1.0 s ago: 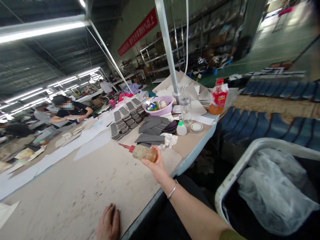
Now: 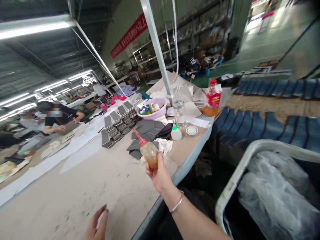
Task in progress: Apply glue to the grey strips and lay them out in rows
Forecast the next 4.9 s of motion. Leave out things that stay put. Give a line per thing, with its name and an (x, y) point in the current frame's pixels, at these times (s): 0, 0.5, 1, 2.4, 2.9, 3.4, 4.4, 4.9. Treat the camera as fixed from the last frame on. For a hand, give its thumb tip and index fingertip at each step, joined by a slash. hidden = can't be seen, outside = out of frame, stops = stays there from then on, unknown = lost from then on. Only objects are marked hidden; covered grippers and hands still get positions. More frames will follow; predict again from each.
glue bottle with red nozzle: (149, 153) (146, 158) (151, 153) (131, 172) (118, 201) (117, 209) outside outside
grey strip: hidden hidden hidden (107, 205) (115, 225) (108, 233) (113, 219) (113, 218)
left hand: (106, 213)/(106, 209) (140, 175)/(135, 160) (134, 160)/(133, 155) (96, 238)/(98, 239) outside outside outside outside
right hand: (160, 151)/(152, 155) (155, 155)/(137, 163) (159, 152)/(150, 156) (133, 176)/(139, 165) (116, 205)/(124, 188) (113, 222)/(124, 192) outside/(110, 226) outside

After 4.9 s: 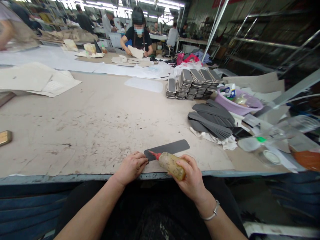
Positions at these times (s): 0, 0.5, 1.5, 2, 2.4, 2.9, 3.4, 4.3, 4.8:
glue bottle with red nozzle: (170, 165) (167, 166) (197, 158) (188, 163) (170, 168) (186, 168) (199, 161) (204, 157) (211, 160)
grey strip: (167, 149) (167, 149) (163, 150) (165, 149) (166, 148) (163, 148) (163, 148) (161, 149) (161, 137)
left hand: (147, 163)/(148, 162) (147, 162)/(147, 163) (148, 163)/(149, 161) (146, 163)/(148, 162) (147, 161)/(149, 161) (147, 162)/(148, 162) (149, 161)/(149, 161) (147, 160)/(148, 161) (143, 157)/(144, 158)
right hand: (172, 172)/(177, 162) (174, 172)/(171, 165) (198, 163)/(202, 155) (187, 169)/(195, 160) (169, 175)/(174, 164) (185, 174)/(191, 164) (197, 166)/(205, 158) (205, 161)/(213, 155) (216, 162)/(219, 154)

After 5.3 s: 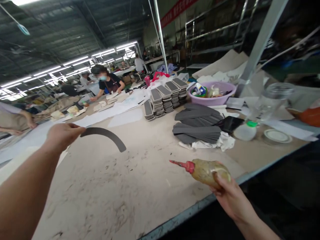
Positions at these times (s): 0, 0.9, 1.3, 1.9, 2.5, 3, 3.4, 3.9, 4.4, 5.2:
glue bottle with red nozzle: (209, 173) (202, 174) (203, 170) (211, 169) (194, 187) (160, 214) (163, 209) (189, 184) (164, 214) (179, 205)
grey strip: (105, 133) (142, 125) stops
grey strip: hidden hidden hidden (195, 128) (158, 185) stops
left hand: (85, 128)/(81, 132) (144, 132)/(142, 133) (149, 127)/(147, 128) (179, 130)/(177, 132) (146, 216)/(147, 211) (137, 219)/(140, 213) (137, 217)/(140, 213) stops
right hand: (216, 175)/(215, 164) (212, 169)/(208, 163) (216, 171)/(211, 163) (225, 173)/(218, 165) (199, 195)/(203, 176) (165, 225)/(164, 208) (168, 217)/(165, 205) (190, 190)/(194, 180) (167, 224)/(168, 206) (183, 214)/(183, 198)

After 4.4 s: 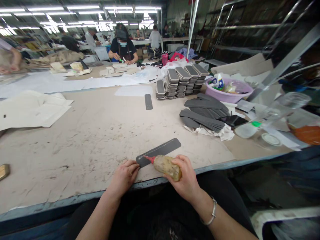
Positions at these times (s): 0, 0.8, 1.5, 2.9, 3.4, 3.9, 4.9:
glue bottle with red nozzle: (166, 167) (180, 165) (179, 160) (199, 152) (211, 150) (207, 150) (203, 151)
grey strip: (158, 152) (157, 151) (157, 152) (156, 151) (153, 152) (123, 78) (141, 101)
left hand: (138, 167)/(141, 167) (140, 168)/(140, 167) (141, 167)/(141, 166) (141, 167)/(141, 166) (132, 159)/(130, 160) (114, 70)/(107, 74) (143, 109)/(139, 109)
right hand: (167, 174)/(172, 162) (181, 171)/(185, 160) (178, 166)/(183, 155) (198, 158)/(206, 149) (215, 153)/(221, 146) (212, 152)/(216, 145) (207, 154)/(208, 145)

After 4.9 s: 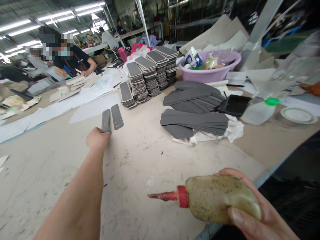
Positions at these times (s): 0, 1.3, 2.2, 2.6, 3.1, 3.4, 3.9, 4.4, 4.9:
glue bottle with red nozzle: (218, 199) (275, 211) outside outside (206, 238) (214, 237) outside outside outside
grey strip: hidden (171, 114) (145, 229) (145, 230) (146, 226) (144, 232) (144, 230) (145, 228) (147, 225)
left hand: (110, 133)/(104, 134) (152, 129)/(149, 124) outside outside outside outside outside outside outside
right hand: (233, 212)/(222, 176) outside/(279, 185) outside outside outside/(216, 226) outside/(229, 228) outside outside outside

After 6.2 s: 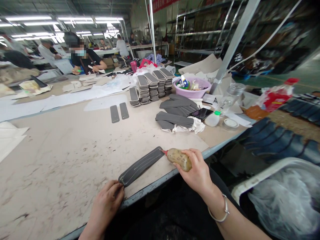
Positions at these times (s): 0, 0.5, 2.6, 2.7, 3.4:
glue bottle with red nozzle: (178, 159) (180, 160) (180, 151) (181, 151) (193, 145)
grey strip: (142, 166) (142, 165) (111, 115) stops
left hand: (123, 188)/(123, 188) (124, 188)/(123, 187) (128, 118)/(126, 118) (144, 118)/(143, 116) (157, 119)/(155, 119)
right hand: (178, 163)/(182, 152) (179, 165)/(183, 154) (184, 151)/(186, 145) (185, 152)/(186, 144) (201, 146)/(199, 141)

